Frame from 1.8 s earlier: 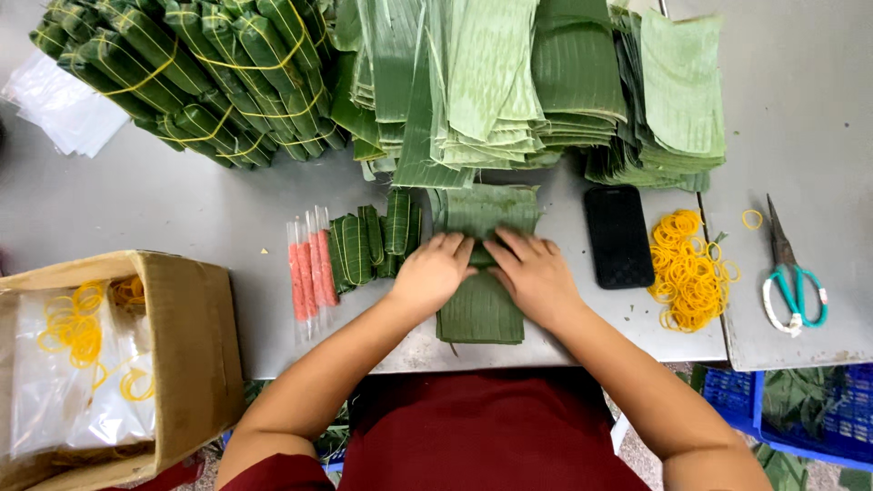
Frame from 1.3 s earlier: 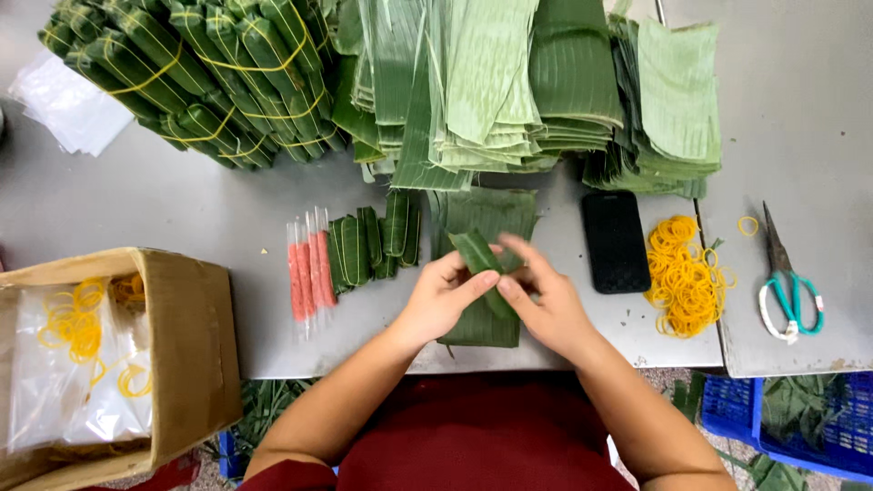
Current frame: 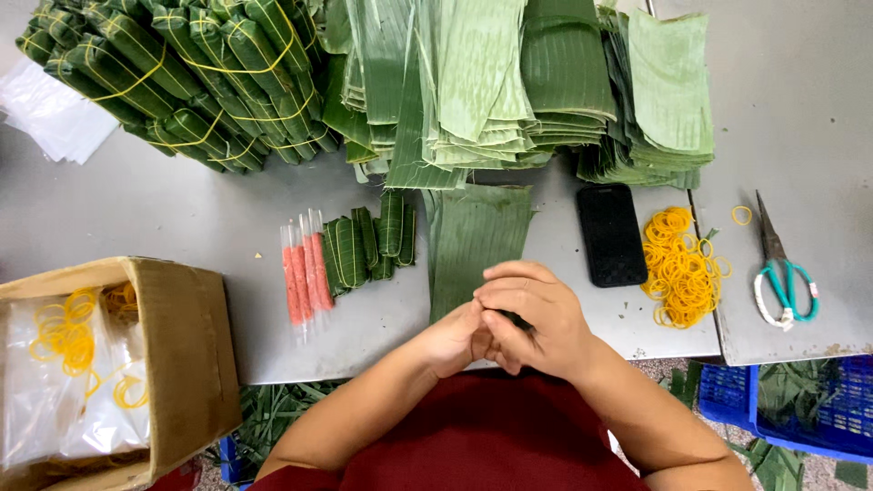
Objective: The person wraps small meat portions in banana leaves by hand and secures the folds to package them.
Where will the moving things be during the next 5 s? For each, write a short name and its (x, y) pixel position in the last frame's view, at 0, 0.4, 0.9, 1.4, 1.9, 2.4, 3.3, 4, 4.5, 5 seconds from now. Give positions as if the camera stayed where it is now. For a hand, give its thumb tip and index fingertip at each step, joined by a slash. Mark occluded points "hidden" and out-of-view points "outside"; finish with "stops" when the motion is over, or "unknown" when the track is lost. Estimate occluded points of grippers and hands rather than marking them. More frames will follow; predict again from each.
green banana leaf roll: (507, 321) (506, 313) (515, 320) (489, 312) (475, 294) (447, 271) (469, 273) (376, 278) (374, 249) (373, 244)
banana leaf wrapper: (480, 68) (480, 68) (480, 68) (480, 68) (480, 68) (480, 68) (480, 68) (480, 68) (489, 40) (437, 147)
yellow rubber band: (741, 215) (741, 215) (741, 215) (736, 218) (494, 283) (435, 278) (453, 286) (349, 286) hidden hidden
left hand: (473, 303)/(517, 321) (495, 357)/(499, 272) (516, 350)/(514, 271) (492, 355)/(487, 263) (467, 339)/(488, 252) (461, 320)/(441, 230) (484, 321)/(446, 234) (396, 321)/(363, 230) (377, 287)/(370, 248) (368, 237)/(425, 215)
right hand: (490, 314)/(488, 300) (518, 278)/(505, 261) (520, 289)/(509, 282) (734, 218)/(742, 213) (508, 291)/(506, 288) (478, 328)/(483, 326) (483, 323)/(465, 285) (471, 195)/(475, 193) (483, 116)/(499, 110) (466, 295)/(460, 269)

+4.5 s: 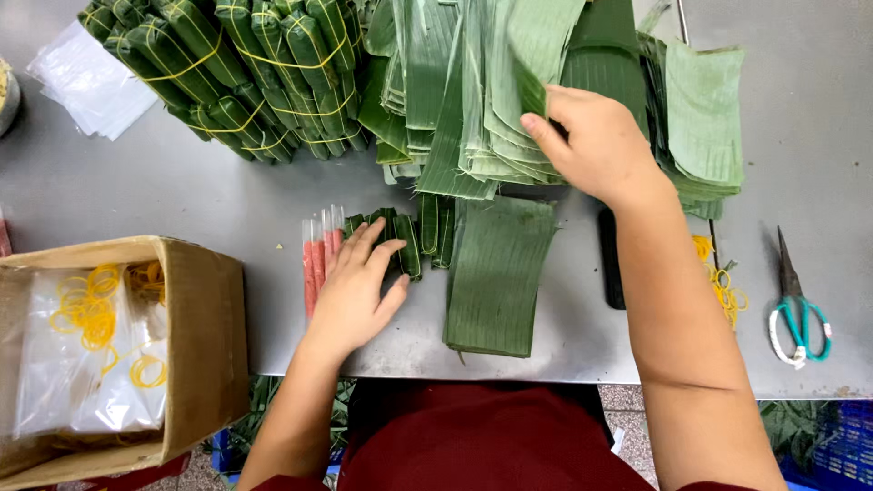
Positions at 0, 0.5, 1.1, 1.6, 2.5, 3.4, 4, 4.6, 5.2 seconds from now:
banana leaf wrapper: (543, 55) (493, 151) (511, 326) (481, 355) (495, 266) (499, 261) (502, 260) (498, 257) (494, 281)
pink meat stick in plastic: (318, 265) (318, 265) (318, 265) (318, 265) (309, 246) (493, 296) hidden hidden hidden
pink meat stick in plastic: (308, 276) (308, 276) (308, 276) (308, 276) (296, 243) (281, 257) stops
left hand: (404, 283)/(401, 244) (409, 232)/(464, 216) (495, 292)/(513, 293) (506, 348)/(500, 341) (309, 258)/(280, 230) (478, 304)/(471, 295) (489, 304)/(489, 285) (487, 287)/(483, 274) (477, 348)/(483, 328)
right hand: (528, 127)/(542, 122) (502, 298)/(501, 272) (562, 328)/(558, 283) (506, 309)/(517, 300) (469, 326)/(470, 290) (500, 312)/(505, 298) (505, 306)/(508, 286) (505, 288)/(507, 272) (505, 312)/(501, 281)

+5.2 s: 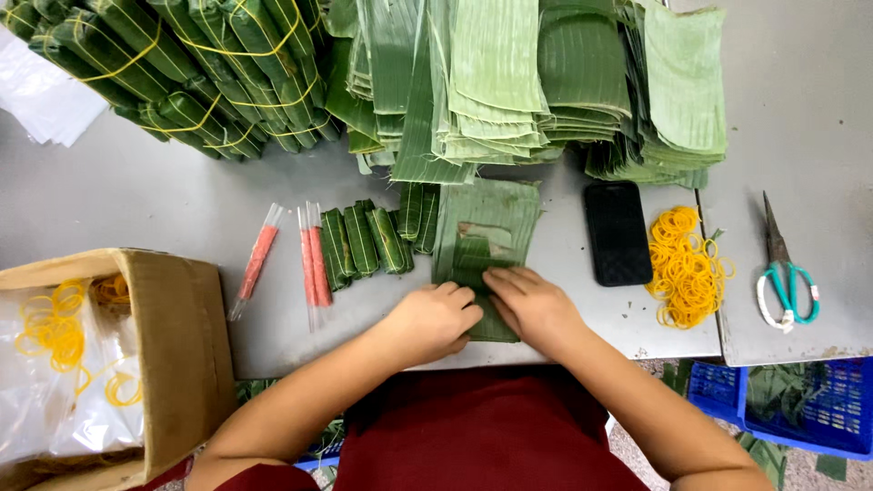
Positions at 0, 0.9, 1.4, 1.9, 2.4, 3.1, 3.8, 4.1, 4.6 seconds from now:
banana leaf wrapper: (477, 270) (487, 260) (482, 265) (481, 266) (474, 259) (485, 274) (507, 312) (485, 287) (497, 317)
left hand: (464, 339)/(469, 318) (482, 292)/(481, 272) (476, 277)/(467, 266) (470, 276)/(467, 263) (463, 278)/(457, 258) (486, 291)/(492, 249) (484, 349)/(488, 254) (488, 319)/(487, 252) (468, 306)/(516, 302)
right hand: (491, 301)/(485, 269) (495, 309)/(493, 284) (492, 289)/(492, 265) (486, 279)/(486, 259) (497, 286)/(485, 259) (504, 282)/(500, 240) (503, 346)/(506, 265) (493, 312)/(484, 265) (486, 313)/(481, 296)

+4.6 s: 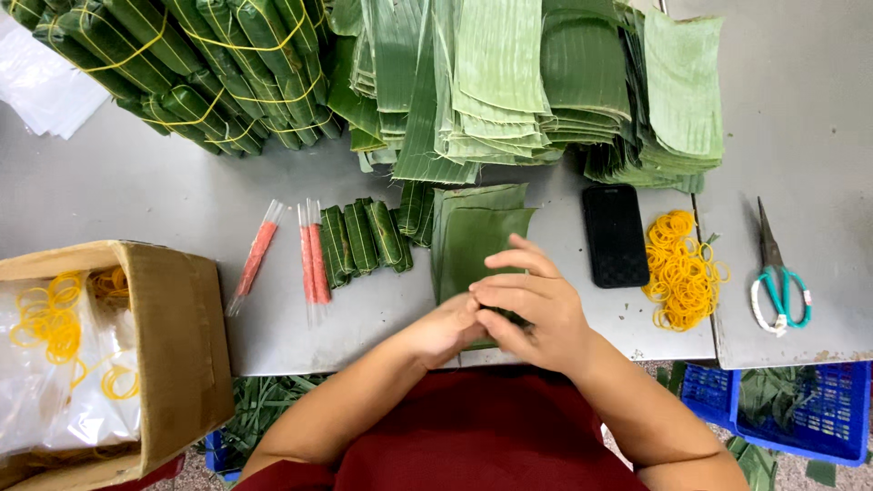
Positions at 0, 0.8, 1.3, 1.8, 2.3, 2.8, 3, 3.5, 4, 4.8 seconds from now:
banana leaf wrapper: (496, 316) (509, 327) (510, 342) (483, 324) (483, 310) (477, 310) (477, 308) (481, 310) (461, 313) (415, 271)
yellow rubber band: hidden hidden hidden hidden hidden hidden (697, 260) (611, 261) (480, 280) (467, 317)
left hand: (468, 305)/(515, 303) (484, 343)/(517, 295) (499, 373)/(510, 279) (498, 370)/(469, 270) (485, 356)/(472, 258) (481, 356)/(468, 258) (480, 359)/(467, 261) (482, 358)/(473, 267) (470, 375)/(474, 264) (451, 293)/(381, 216)
right hand: (486, 312)/(481, 295) (525, 310)/(529, 308) (528, 304)/(520, 302) (499, 316)/(516, 290) (502, 326)/(519, 282) (683, 251)/(703, 247) (698, 266)/(707, 264) (624, 263)/(627, 260) (492, 289)/(485, 292) (542, 350)/(499, 360)

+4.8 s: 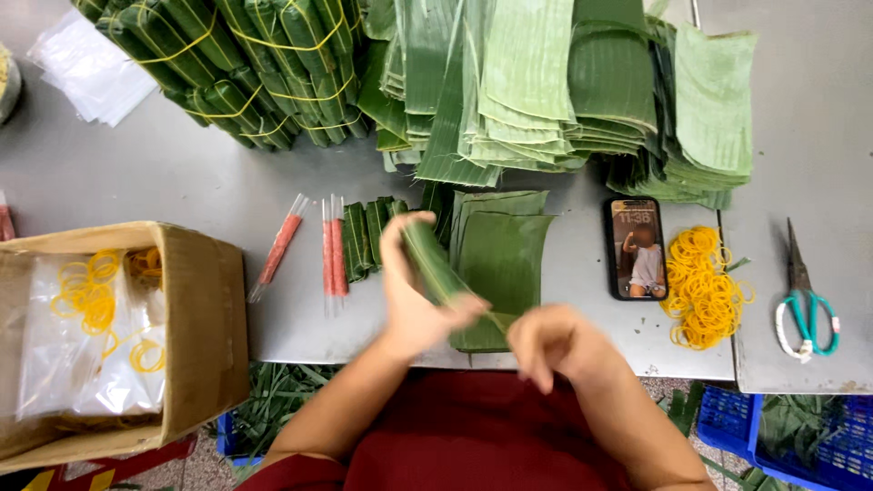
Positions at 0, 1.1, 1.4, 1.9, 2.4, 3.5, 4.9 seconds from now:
banana leaf wrapper: (436, 267) (404, 301) (353, 233) (356, 237) stops
banana leaf wrapper: (528, 60) (528, 60) (528, 60) (543, 46) (533, 86) (478, 361) (493, 272)
pink meat stick in plastic: (280, 248) (280, 248) (280, 248) (280, 248) (280, 248) (280, 248) (487, 303)
left hand: (469, 292)/(404, 214) (420, 354)/(403, 246) (382, 278)/(359, 222) (420, 252)/(386, 202) (458, 259)/(480, 238) (495, 324)/(505, 317) (451, 293)/(465, 297)
right hand: (558, 353)/(514, 361) (488, 251)/(479, 256) (506, 126)/(529, 63) (578, 135)/(583, 111) (527, 160)/(531, 140) (488, 315)/(494, 279) (527, 301)/(522, 324)

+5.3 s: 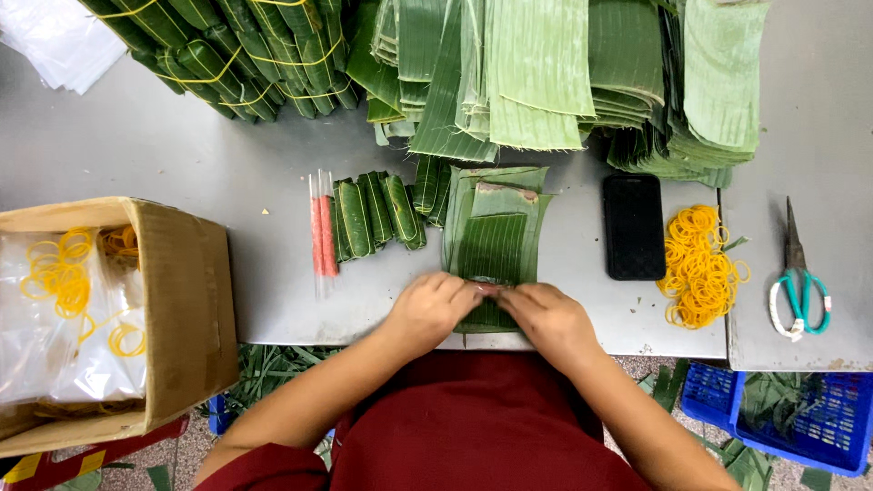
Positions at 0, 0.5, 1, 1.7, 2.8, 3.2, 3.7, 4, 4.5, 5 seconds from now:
banana leaf wrapper: (492, 252) (494, 247) (499, 246) (497, 240) (489, 286) (494, 278) (490, 273) (497, 267) (492, 249) (519, 259)
left hand: (477, 299)/(471, 289) (470, 281)/(480, 271) (486, 280)/(485, 267) (480, 256)/(488, 244) (467, 337)/(470, 312) (486, 280)/(483, 270) (480, 290)/(485, 269) (488, 279)/(487, 263) (485, 269)/(486, 236) (520, 267)/(517, 234)
right hand: (502, 307)/(504, 292) (505, 297)/(502, 285) (505, 288)/(507, 266) (513, 267)/(504, 246) (498, 342)/(497, 279) (506, 286)/(513, 275) (496, 294)/(500, 272) (502, 292)/(504, 274) (508, 270)/(502, 242) (555, 257)/(562, 212)

